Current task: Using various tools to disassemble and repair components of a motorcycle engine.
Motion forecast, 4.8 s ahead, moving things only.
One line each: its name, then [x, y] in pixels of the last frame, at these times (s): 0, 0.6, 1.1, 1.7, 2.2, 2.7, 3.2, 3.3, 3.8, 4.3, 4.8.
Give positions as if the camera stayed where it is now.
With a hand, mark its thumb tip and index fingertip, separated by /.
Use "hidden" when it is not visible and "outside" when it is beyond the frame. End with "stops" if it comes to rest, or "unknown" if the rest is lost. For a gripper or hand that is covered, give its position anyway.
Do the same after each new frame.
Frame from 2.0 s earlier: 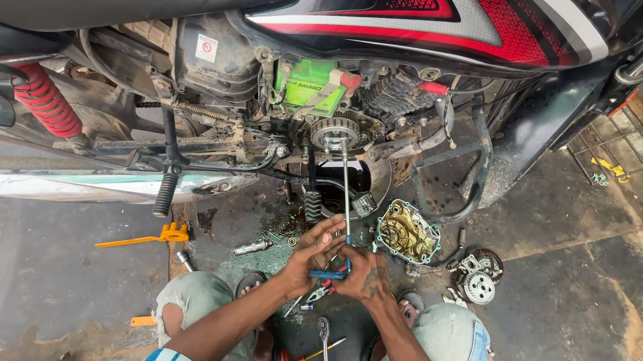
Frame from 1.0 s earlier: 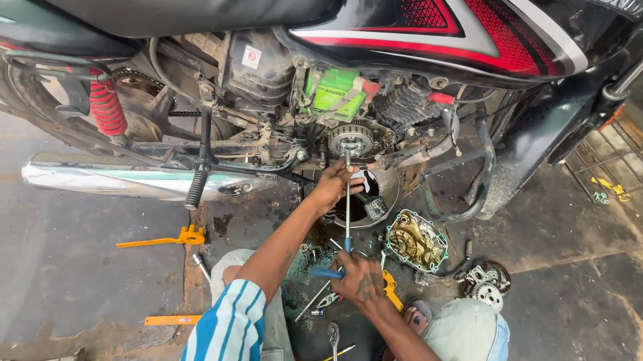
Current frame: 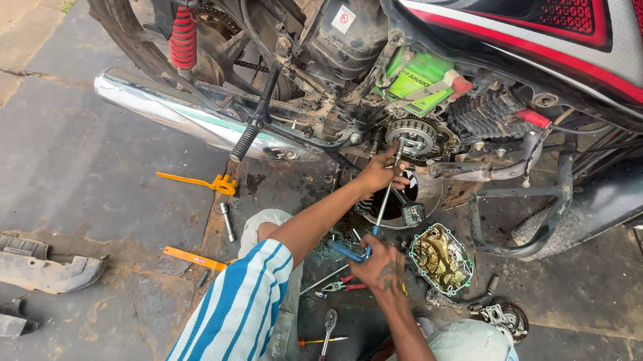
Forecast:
left hand: [403, 166]/[395, 145] [365, 205]/[384, 206] [377, 210]/[386, 199] [395, 168]/[394, 151] [396, 170]/[392, 152] [394, 179]/[391, 167] [391, 177]/[386, 159] [393, 181]/[385, 159] [395, 180]/[386, 154] [396, 178]/[388, 153] [398, 172]/[389, 153]
right hand: [349, 253]/[364, 247] [351, 254]/[368, 252] [352, 250]/[368, 250] [354, 264]/[363, 256] [359, 265]/[368, 251] [376, 274]/[408, 283] [376, 270]/[360, 277] [365, 276]/[378, 277] [381, 274]/[372, 275] [380, 279]/[371, 277] [378, 276]/[368, 279]

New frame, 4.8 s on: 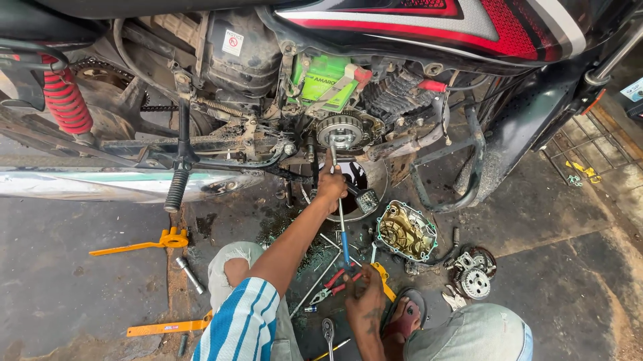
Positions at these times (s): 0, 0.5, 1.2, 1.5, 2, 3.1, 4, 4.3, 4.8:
T-handle socket wrench with blue grip: [341, 213] [340, 213] [344, 214] [343, 214] [333, 209] [334, 216] [340, 190] [338, 199] [335, 208]
left hand: [339, 166]/[326, 152] [338, 168]/[325, 148] [340, 170]/[326, 147] [335, 167]/[322, 147] [329, 159]/[317, 143] [336, 163]/[323, 147] [385, 209]/[378, 201] [393, 205]/[378, 195] [331, 162]/[325, 146]
right hand: [353, 268]/[345, 275] [345, 268]/[346, 273] [362, 268]/[352, 274] [361, 263]/[345, 270] [354, 261]/[344, 270] [321, 263]/[338, 242] [328, 243]/[337, 228] [325, 240]/[332, 224] [327, 253]/[340, 228]

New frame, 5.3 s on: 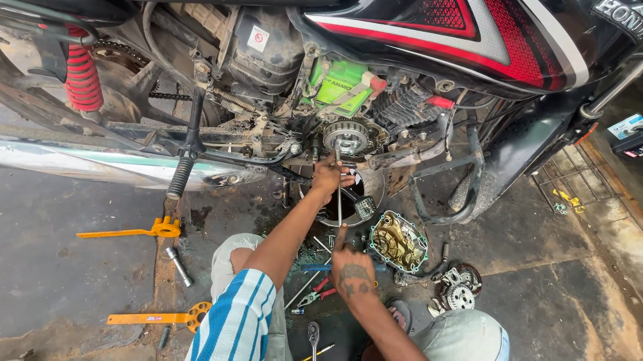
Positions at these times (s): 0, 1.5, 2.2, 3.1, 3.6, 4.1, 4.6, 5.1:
T-handle socket wrench with blue grip: [340, 213] [343, 214] [344, 213] [347, 206] [355, 214] stops
left hand: [339, 166]/[335, 152] [323, 233]/[308, 251] [324, 231]/[307, 249] [346, 219]/[333, 216] [354, 176]/[346, 159] [358, 174]/[348, 155] [352, 239]/[359, 239] [343, 228]/[349, 217]
right hand: [339, 264]/[349, 225] [341, 273]/[338, 252] [344, 271]/[337, 248] [345, 262]/[344, 243] [350, 265]/[354, 254] [362, 267]/[361, 254] [358, 269]/[351, 249] [350, 265]/[353, 253]

